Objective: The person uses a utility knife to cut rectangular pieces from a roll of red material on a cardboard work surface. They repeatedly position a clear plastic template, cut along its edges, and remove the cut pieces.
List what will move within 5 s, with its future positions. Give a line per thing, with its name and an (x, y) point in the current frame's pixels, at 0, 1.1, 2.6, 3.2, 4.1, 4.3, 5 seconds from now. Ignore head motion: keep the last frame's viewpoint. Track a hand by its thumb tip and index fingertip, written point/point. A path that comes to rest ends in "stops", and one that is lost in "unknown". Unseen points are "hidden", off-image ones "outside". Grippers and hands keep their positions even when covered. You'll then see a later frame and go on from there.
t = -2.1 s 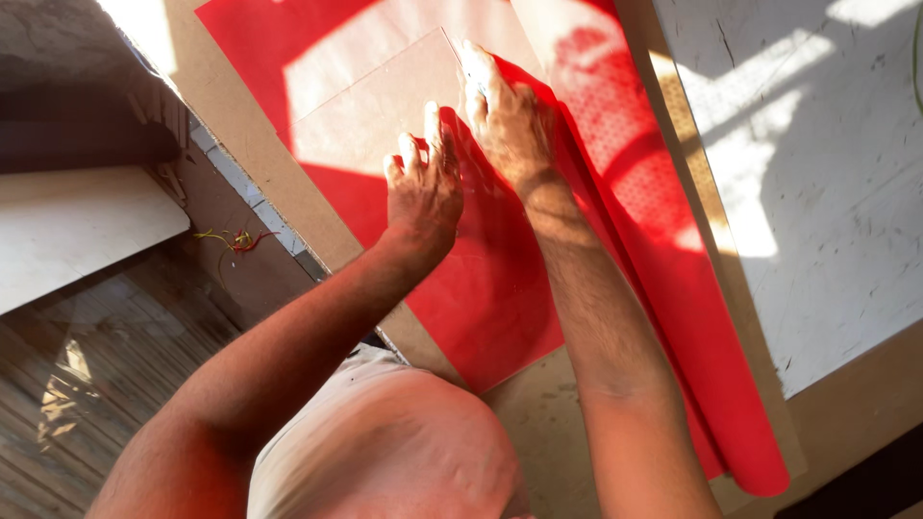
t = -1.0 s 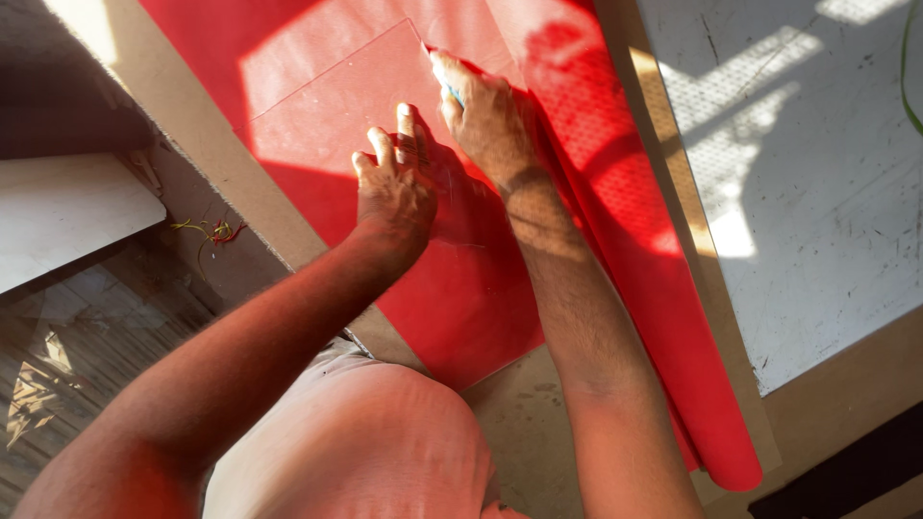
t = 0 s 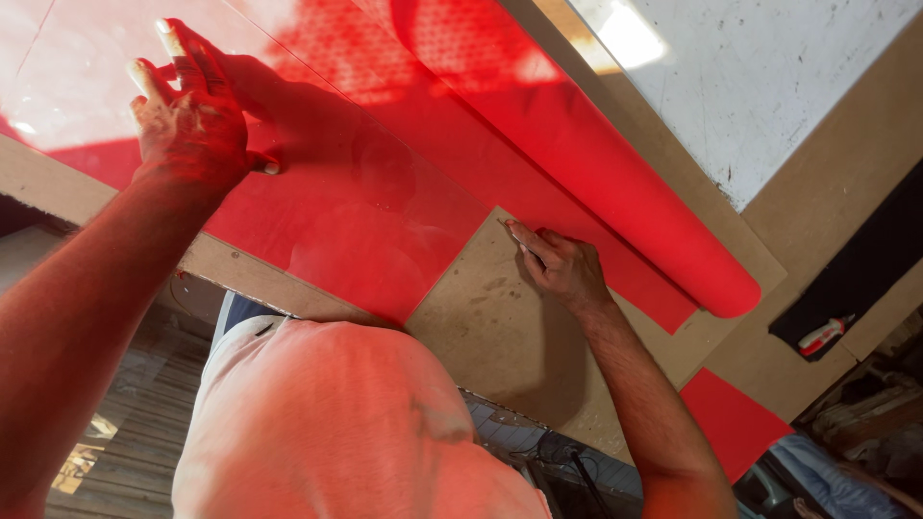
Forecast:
teal utility knife: (524, 247) (252, 352) outside outside (358, 376) (466, 343) (515, 329)
clear rectangular template: (260, 151) (260, 151) (260, 151) (260, 151) (260, 151) (260, 151) (288, 185)
left hand: (283, 177)/(186, 31) (174, 86)/(231, 82) (110, 101)/(218, 78) (173, 87)/(242, 91) outside/(2, 68) (57, 147)/(24, 76) (56, 151)/(33, 86)
right hand: (526, 248)/(512, 220) (235, 343)/(265, 325) outside outside (332, 381)/(359, 381) (422, 366)/(455, 371) (422, 315)/(416, 313)

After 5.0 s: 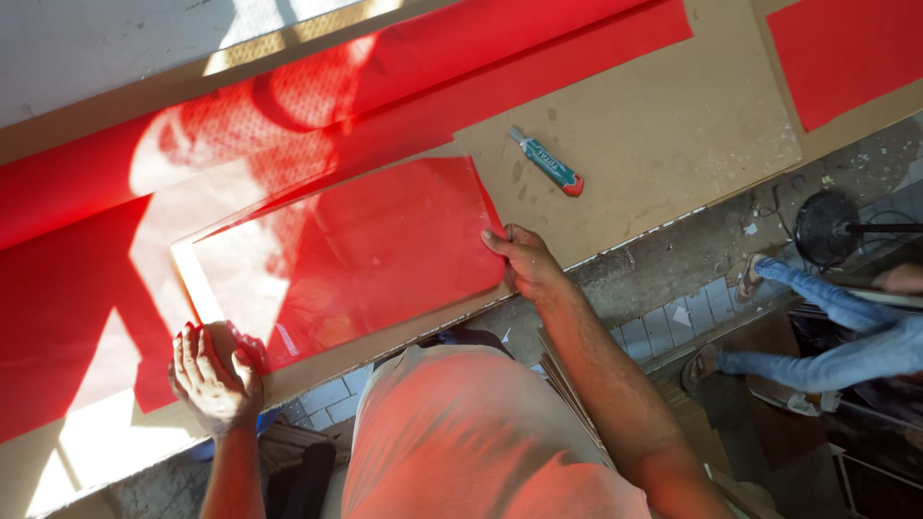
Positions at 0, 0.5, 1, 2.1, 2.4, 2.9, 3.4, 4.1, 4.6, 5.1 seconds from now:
red rectangular sheet: (353, 257) (567, 189) (740, 162) (840, 63) (834, 48) (825, 58) outside (863, 34) (821, 69) (805, 54)
left hand: (237, 350)/(202, 330) (299, 282)/(257, 263) (596, 189)/(576, 161) (803, 75)/(778, 78) (815, 63)/(790, 64) (803, 71)/(783, 61) outside (840, 29)/(831, 24) (783, 45)/(768, 41) (744, 64)/(707, 56)
right hand: (487, 231)/(487, 237) (646, 208)/(652, 175) outside outside outside outside outside outside outside (893, 61)/(912, 27)

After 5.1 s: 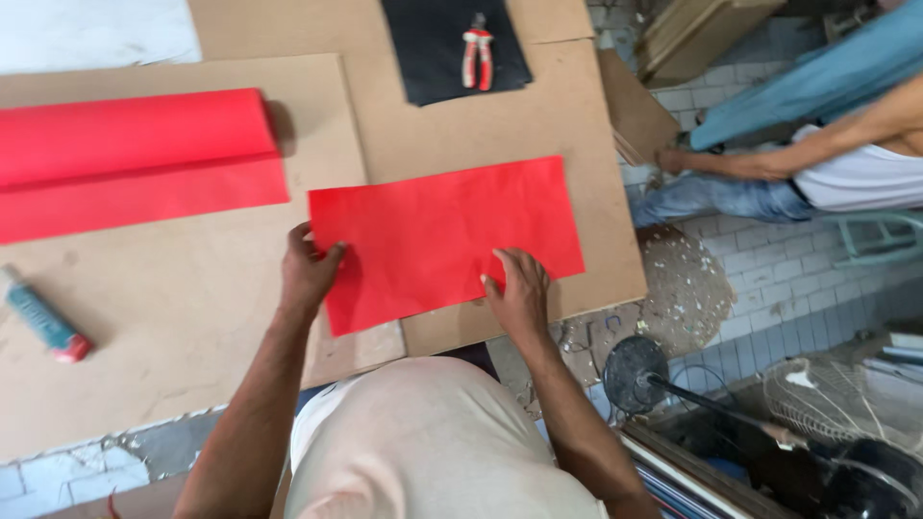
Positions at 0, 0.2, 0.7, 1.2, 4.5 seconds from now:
teal utility knife: (43, 317) (43, 317) (43, 317) (204, 326) (288, 348)
left hand: (343, 244)/(311, 225) (276, 274)/(238, 242) (109, 341)/(26, 317) outside outside
right hand: (485, 278)/(498, 248) (421, 329)/(434, 307) (294, 357)/(301, 339) (206, 352)/(209, 320) (164, 358)/(205, 348)

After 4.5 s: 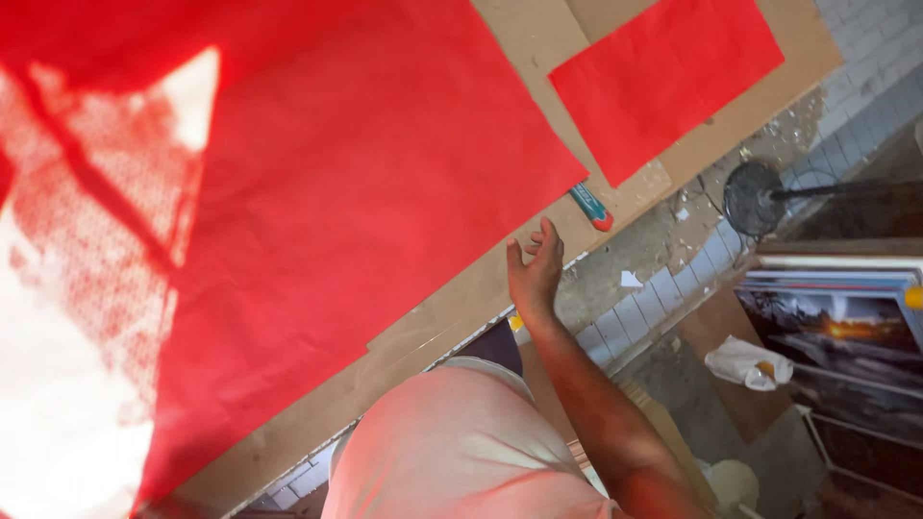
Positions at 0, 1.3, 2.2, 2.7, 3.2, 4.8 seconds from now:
teal utility knife: (590, 206) (590, 206) (605, 217) (562, 170) (560, 175) (596, 179)
clear rectangular template: hidden (337, 498) (414, 209) (414, 214) (415, 218) (445, 195)
left hand: (194, 452)/(161, 470) outside (362, 336)/(325, 327) unknown
right hand: (508, 241)/(540, 218) (638, 283)/(610, 272) (619, 233)/(616, 216) (582, 179)/(581, 156) (588, 178)/(580, 159) (583, 186)/(583, 172)

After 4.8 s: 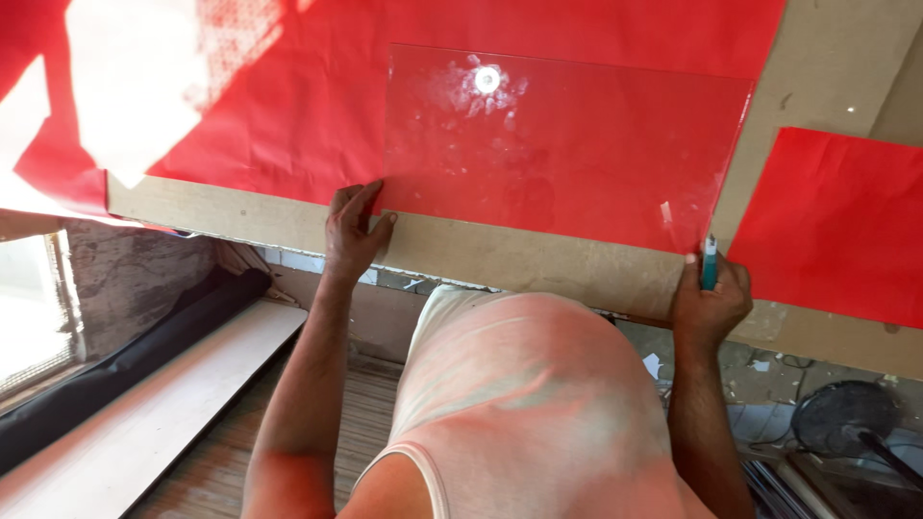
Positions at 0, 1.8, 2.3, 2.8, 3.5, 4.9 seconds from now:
teal utility knife: (710, 265) outside (723, 279) (712, 267) (735, 275) (726, 268)
clear rectangular template: (560, 148) hidden (540, 150) (539, 147) (548, 147) (548, 147)
right hand: (691, 259)/(705, 247) outside (709, 270)/(733, 260) (700, 266)/(713, 256) (707, 267)/(721, 258) (704, 261)/(714, 253)

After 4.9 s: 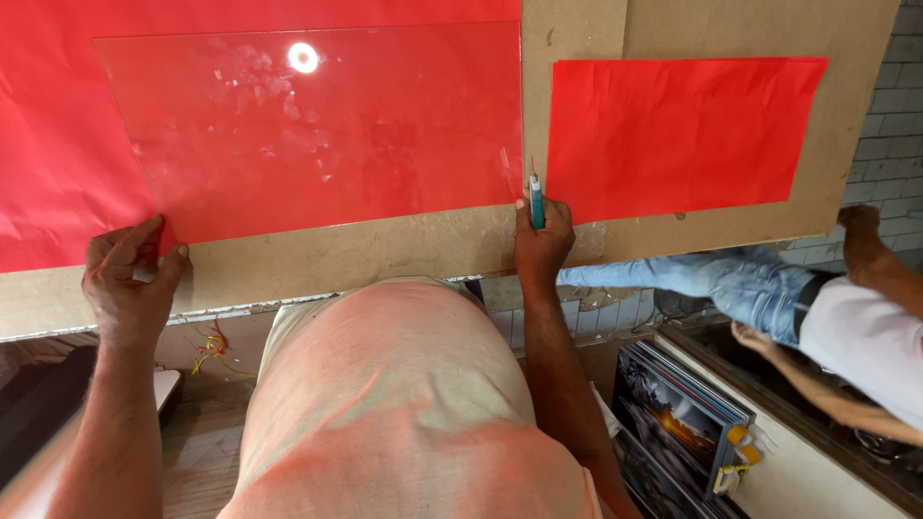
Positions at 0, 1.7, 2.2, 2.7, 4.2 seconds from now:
teal utility knife: (537, 203) (540, 198) (546, 200) (611, 160) (149, 20)
right hand: (520, 202)/(526, 192) (532, 197)/(543, 188) (535, 198)/(549, 185) (612, 157)/(592, 156) (155, 24)/(99, 5)

